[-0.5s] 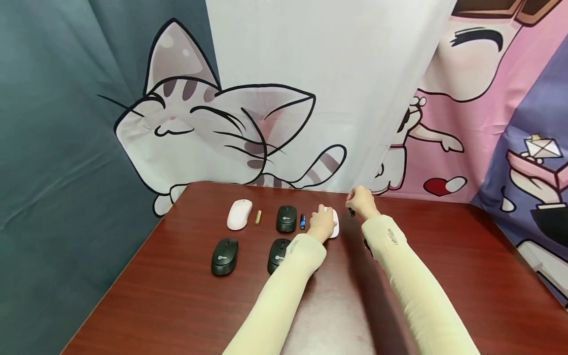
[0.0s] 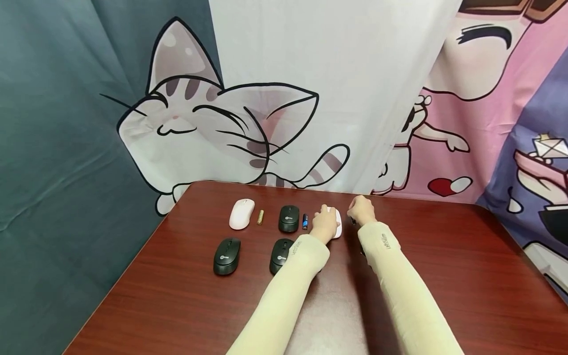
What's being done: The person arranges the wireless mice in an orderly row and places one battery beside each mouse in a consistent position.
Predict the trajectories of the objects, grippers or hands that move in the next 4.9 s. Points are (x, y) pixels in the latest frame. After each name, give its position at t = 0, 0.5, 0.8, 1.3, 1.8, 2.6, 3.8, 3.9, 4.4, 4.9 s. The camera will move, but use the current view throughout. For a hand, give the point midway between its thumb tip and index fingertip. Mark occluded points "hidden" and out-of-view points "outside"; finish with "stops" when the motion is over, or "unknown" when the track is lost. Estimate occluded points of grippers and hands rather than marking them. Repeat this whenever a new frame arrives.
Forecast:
green battery: (422, 289) (422, 289) (422, 289) (422, 289) (422, 289) (422, 289) (423, 288) (423, 285) (423, 279) (414, 270)
left hand: (337, 218) (337, 217) (337, 217) (337, 217) (336, 216) (342, 210) (293, 219) (285, 219) (254, 221) (240, 230)
right hand: (352, 214) (349, 221) (348, 220) (359, 210) (381, 200) (401, 232) (421, 288) (421, 285) (423, 282) (414, 274)

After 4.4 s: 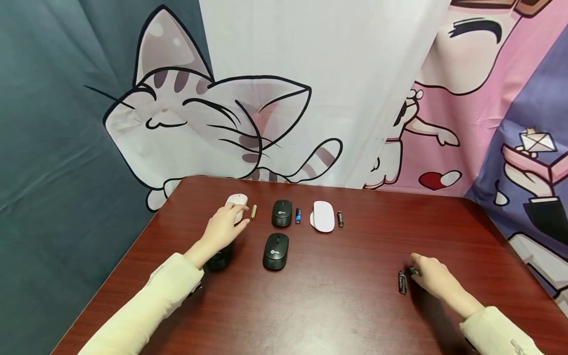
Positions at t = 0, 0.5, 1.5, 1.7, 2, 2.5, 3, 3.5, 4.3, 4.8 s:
green battery: (414, 271) (404, 263) (389, 257) (380, 252) (353, 245) (302, 229) (267, 229) (250, 241) (240, 255) (239, 258)
left hand: (247, 216) (233, 226) (227, 243) stops
right hand: (413, 275) (405, 266) (389, 259) (379, 254) (354, 247) (300, 232) (262, 229) (244, 237) (234, 248) (234, 246)

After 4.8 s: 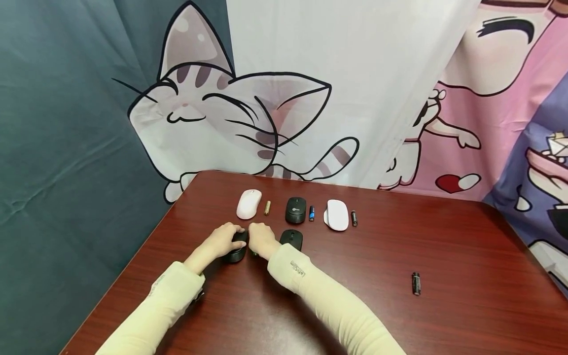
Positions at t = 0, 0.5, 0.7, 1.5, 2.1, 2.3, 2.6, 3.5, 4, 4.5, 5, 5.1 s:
left hand: (242, 239) (242, 239) (242, 239) (243, 240) (243, 240) (243, 241) (243, 240) (247, 235) (271, 232) (287, 236) (295, 238) (295, 238)
right hand: (249, 240) (249, 242) (248, 242) (253, 240) (309, 224) (324, 221) (346, 226) (405, 244) (414, 258) (415, 276) (415, 282) (416, 282)

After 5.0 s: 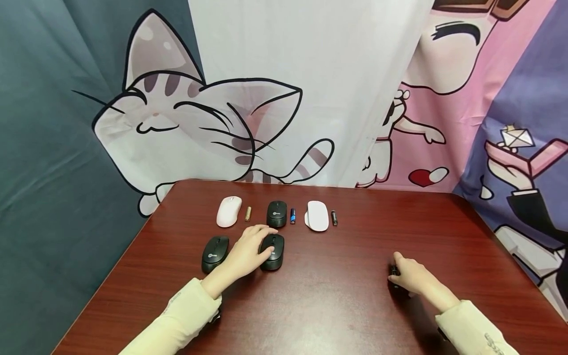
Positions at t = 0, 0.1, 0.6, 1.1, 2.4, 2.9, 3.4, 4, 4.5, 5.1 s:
black battery: (393, 272) (393, 272) (392, 268) (386, 257) (309, 231) (299, 241) (292, 246) (290, 249) (289, 250) hidden
right hand: (393, 275) (393, 275) (393, 272) (385, 260) (305, 230) (293, 239) (288, 244) (289, 249) (287, 249) unknown

